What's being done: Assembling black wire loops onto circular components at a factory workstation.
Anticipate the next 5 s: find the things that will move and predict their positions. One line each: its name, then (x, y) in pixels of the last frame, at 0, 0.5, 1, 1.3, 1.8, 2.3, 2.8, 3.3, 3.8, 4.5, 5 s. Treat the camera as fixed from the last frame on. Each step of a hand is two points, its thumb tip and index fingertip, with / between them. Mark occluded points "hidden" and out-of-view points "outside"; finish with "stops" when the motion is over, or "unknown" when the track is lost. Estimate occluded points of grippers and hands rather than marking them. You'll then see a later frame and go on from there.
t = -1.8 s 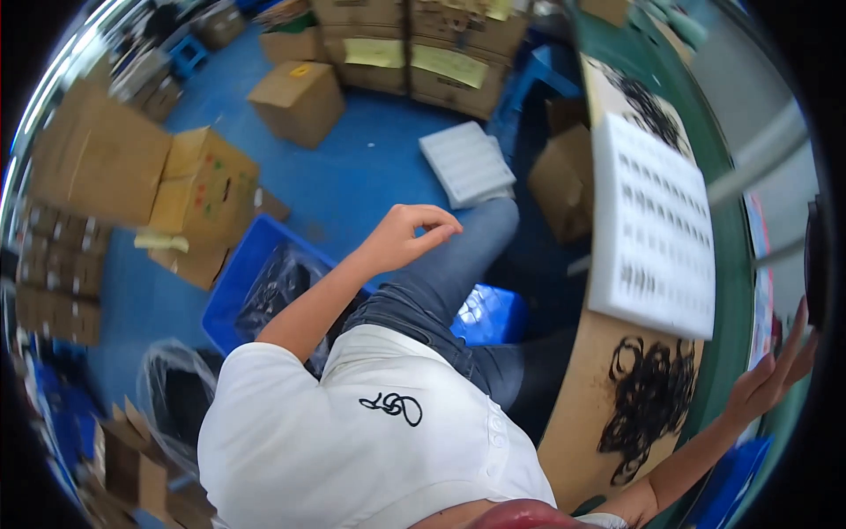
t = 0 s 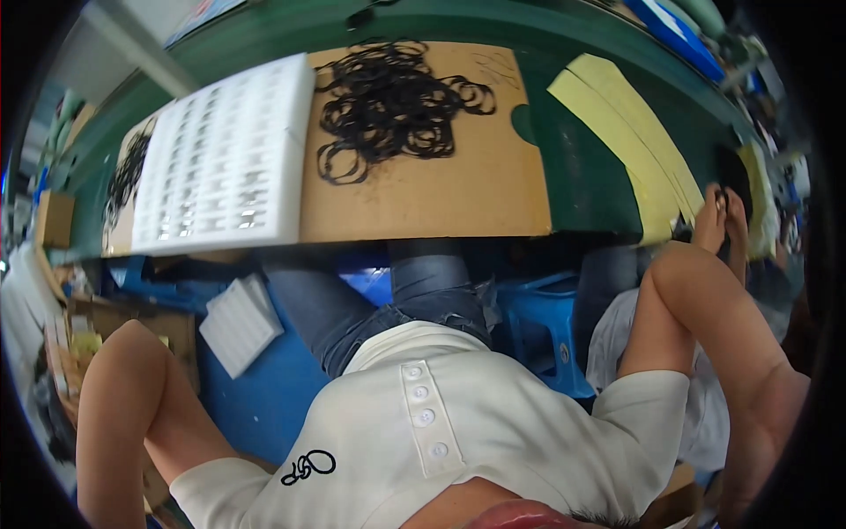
silver metal ring: hidden hidden hidden hidden hidden hidden (248, 166) (352, 139) (415, 134) (408, 127) (424, 127)
thin black loop: hidden hidden hidden hidden (443, 102) (448, 100) (449, 104) (449, 83) (436, 110) (425, 117) (429, 127)
right hand: (635, 145)/(640, 128) (573, 124)/(572, 123) (496, 95)/(489, 89) (462, 138)/(456, 127) (446, 129)/(438, 122) (458, 94)/(448, 88) (467, 98)/(454, 90) (471, 89)/(459, 82) (453, 110)/(442, 104) (451, 105)/(444, 103) (450, 108)/(447, 114)

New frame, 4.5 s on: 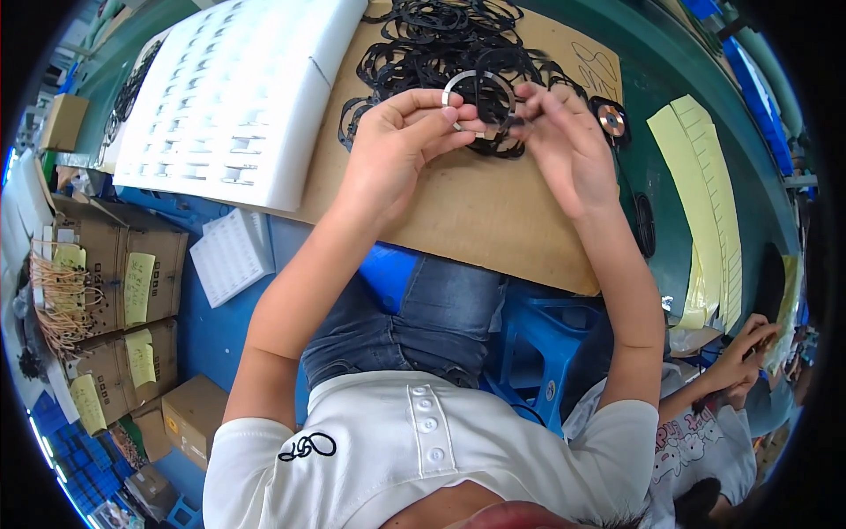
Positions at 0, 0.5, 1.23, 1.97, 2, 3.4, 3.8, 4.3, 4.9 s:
round copper-coil charger with cable: (609, 120) (609, 120) (609, 120) (609, 120) (609, 120) (609, 120) (609, 120) (588, 121) (588, 120)
silver metal ring: (478, 106) (499, 113) (497, 118) (489, 118) (489, 118) (542, 111) (624, 108) (616, 123) (616, 125)
thin black loop: (502, 99) (504, 114) (496, 120) (487, 120) (487, 121) (534, 110) (618, 109) (611, 122) (612, 124)
left hand: (452, 112)/(457, 99) (472, 121)/(475, 100) (464, 107)/(478, 108) (455, 105)/(468, 114) (455, 104)/(468, 112) (521, 130)/(523, 70) (592, 105)/(593, 81) (588, 127)/(589, 106) (597, 136)/(587, 115)
right hand: (545, 97)/(535, 91) (540, 101)/(535, 106) (527, 108)/(527, 114) (519, 114)/(515, 112) (518, 114)/(515, 112) (565, 105)/(557, 104) (638, 111)/(633, 112) (624, 122)/(621, 124) (621, 123)/(617, 128)

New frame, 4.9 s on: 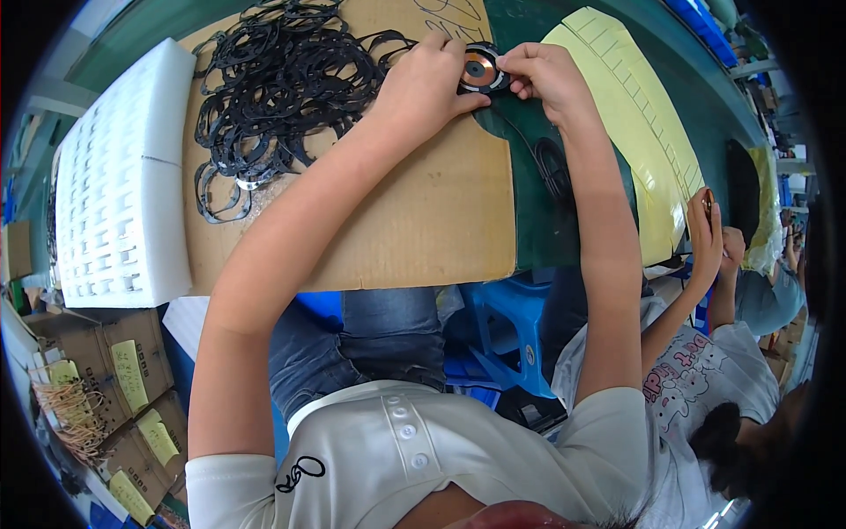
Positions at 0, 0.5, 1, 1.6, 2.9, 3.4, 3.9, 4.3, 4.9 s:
round copper-coil charger with cable: (477, 70) (476, 72) (478, 76) (476, 74) outside outside hidden hidden hidden
silver metal ring: (481, 70) (476, 72) (479, 76) (475, 74) outside outside hidden hidden hidden
thin black loop: (481, 70) (476, 72) (479, 76) (475, 74) outside outside hidden hidden hidden
silver metal ring: hidden hidden hidden hidden (141, 237) (112, 240) (197, 170) (249, 146) (300, 162)
thin black loop: hidden hidden hidden hidden hidden hidden (330, 64) (328, 64) (314, 163)
left hand: (473, 88)/(454, 69) (473, 83)/(461, 58) (466, 83)/(458, 56) (473, 85)/(465, 60) (129, 246)/(130, 240) (96, 241)/(97, 233) (173, 208)/(175, 165) (245, 173)/(240, 128) (262, 172)/(289, 133)
right hand: (501, 63)/(498, 70) (501, 71)/(501, 69) (491, 87)/(491, 50) (485, 91)/(487, 49) outside (352, 22)/(364, 18) (345, 51)/(353, 52) (355, 51)/(360, 47) (284, 121)/(277, 126)

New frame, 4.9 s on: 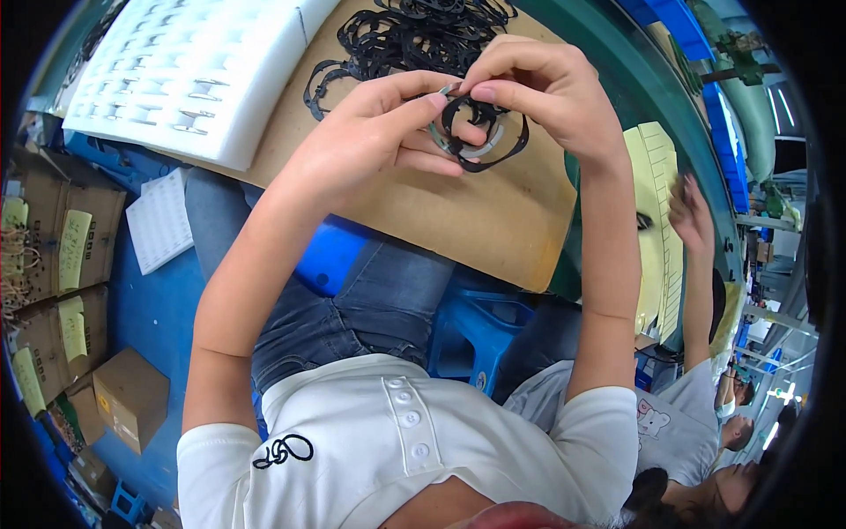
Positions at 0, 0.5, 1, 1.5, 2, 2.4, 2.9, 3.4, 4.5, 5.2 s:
silver metal ring: (468, 122) (456, 105) (462, 125) (464, 138) (457, 123) (455, 123) (457, 118) (456, 113) (446, 106) (451, 101)
thin black loop: (485, 131) (465, 103) (502, 98) (473, 140) (459, 127) (455, 123) (454, 119) (455, 114) (445, 106) (450, 100)
left hand: (441, 107)/(461, 94) (433, 104)/(456, 92) (452, 126)/(466, 103) (440, 122)/(454, 118) (424, 120)/(433, 106) (417, 104)/(430, 103) (415, 101)/(428, 95) (414, 101)/(430, 96) (427, 135)/(421, 72) (428, 135)/(423, 64)
right hand: (484, 85)/(474, 84) (506, 99)/(495, 86) (527, 84)/(512, 68) (479, 106)/(466, 98) (491, 110)/(480, 97) (490, 112)/(477, 103) (494, 107)/(485, 99) (497, 103)/(487, 92) (473, 126)/(473, 71) (498, 113)/(485, 88)

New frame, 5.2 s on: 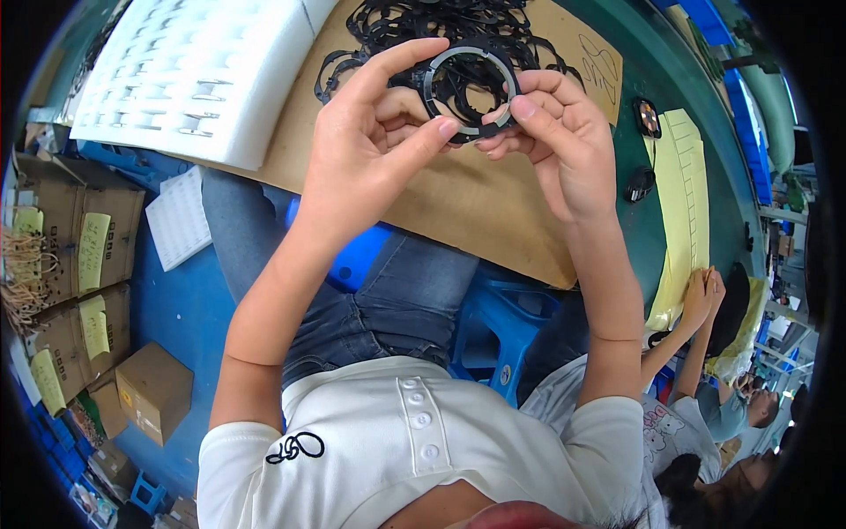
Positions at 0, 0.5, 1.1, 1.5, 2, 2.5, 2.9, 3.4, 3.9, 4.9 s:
silver metal ring: (471, 91) (490, 97) (613, 103) (653, 117) (641, 120) stops
thin black loop: (469, 90) (489, 97) (612, 103) (652, 117) (641, 120) stops
left hand: (448, 128)/(438, 52) (464, 129)/(467, 49) (595, 115)/(609, 74) (627, 105)/(630, 83) (629, 121)/(626, 103) (626, 126)/(631, 103) (627, 128)/(637, 104) (631, 135)/(640, 106) (631, 137)/(639, 108) (625, 121)/(635, 105)
right hand: (521, 103)/(507, 77) (533, 97)/(522, 93) (630, 110)/(628, 110) (666, 113)/(664, 115) (656, 110)/(653, 113) (650, 118)/(647, 122) (647, 124)/(644, 130) (649, 128)/(644, 131) (647, 128)/(643, 131) (649, 125)/(648, 116)

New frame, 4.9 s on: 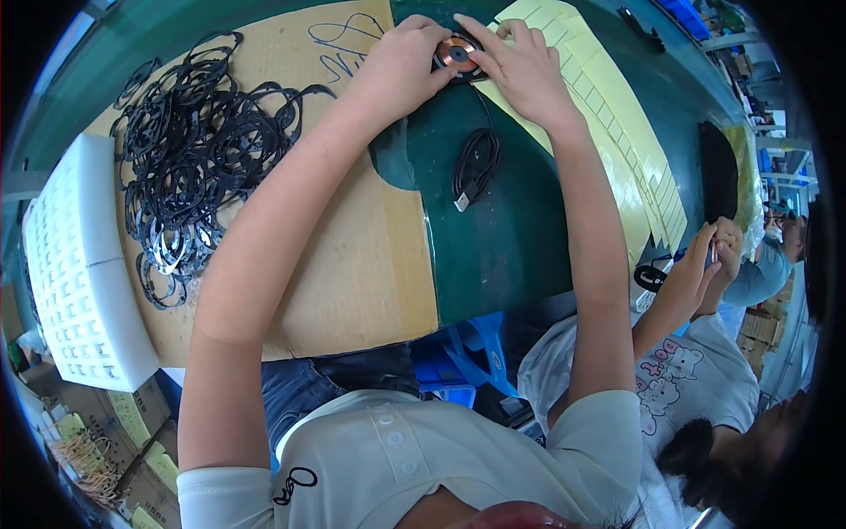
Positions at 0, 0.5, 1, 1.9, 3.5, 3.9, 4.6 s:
round copper-coil charger with cable: (457, 54) (456, 54) outside outside hidden hidden hidden
silver metal ring: (457, 54) (455, 54) outside outside hidden hidden hidden
thin black loop: (457, 54) (455, 54) outside outside hidden hidden hidden
silver metal ring: hidden hidden hidden (109, 338) (205, 167) (258, 111) (299, 139)
thin black loop: hidden hidden hidden hidden (344, 179) (349, 189) (376, 168)
left hand: (443, 66)/(445, 38) (441, 63)/(441, 40) (461, 42)/outside (94, 341)/(92, 336) (176, 196)/(181, 160) (227, 124)/(242, 91) (251, 143)/(283, 123)
right hand: (477, 49)/(478, 34) (462, 75)/(458, 43) (454, 35)/(437, 11) outside (363, 206)/(356, 191) (355, 225)/(355, 209) (394, 203)/(399, 191)

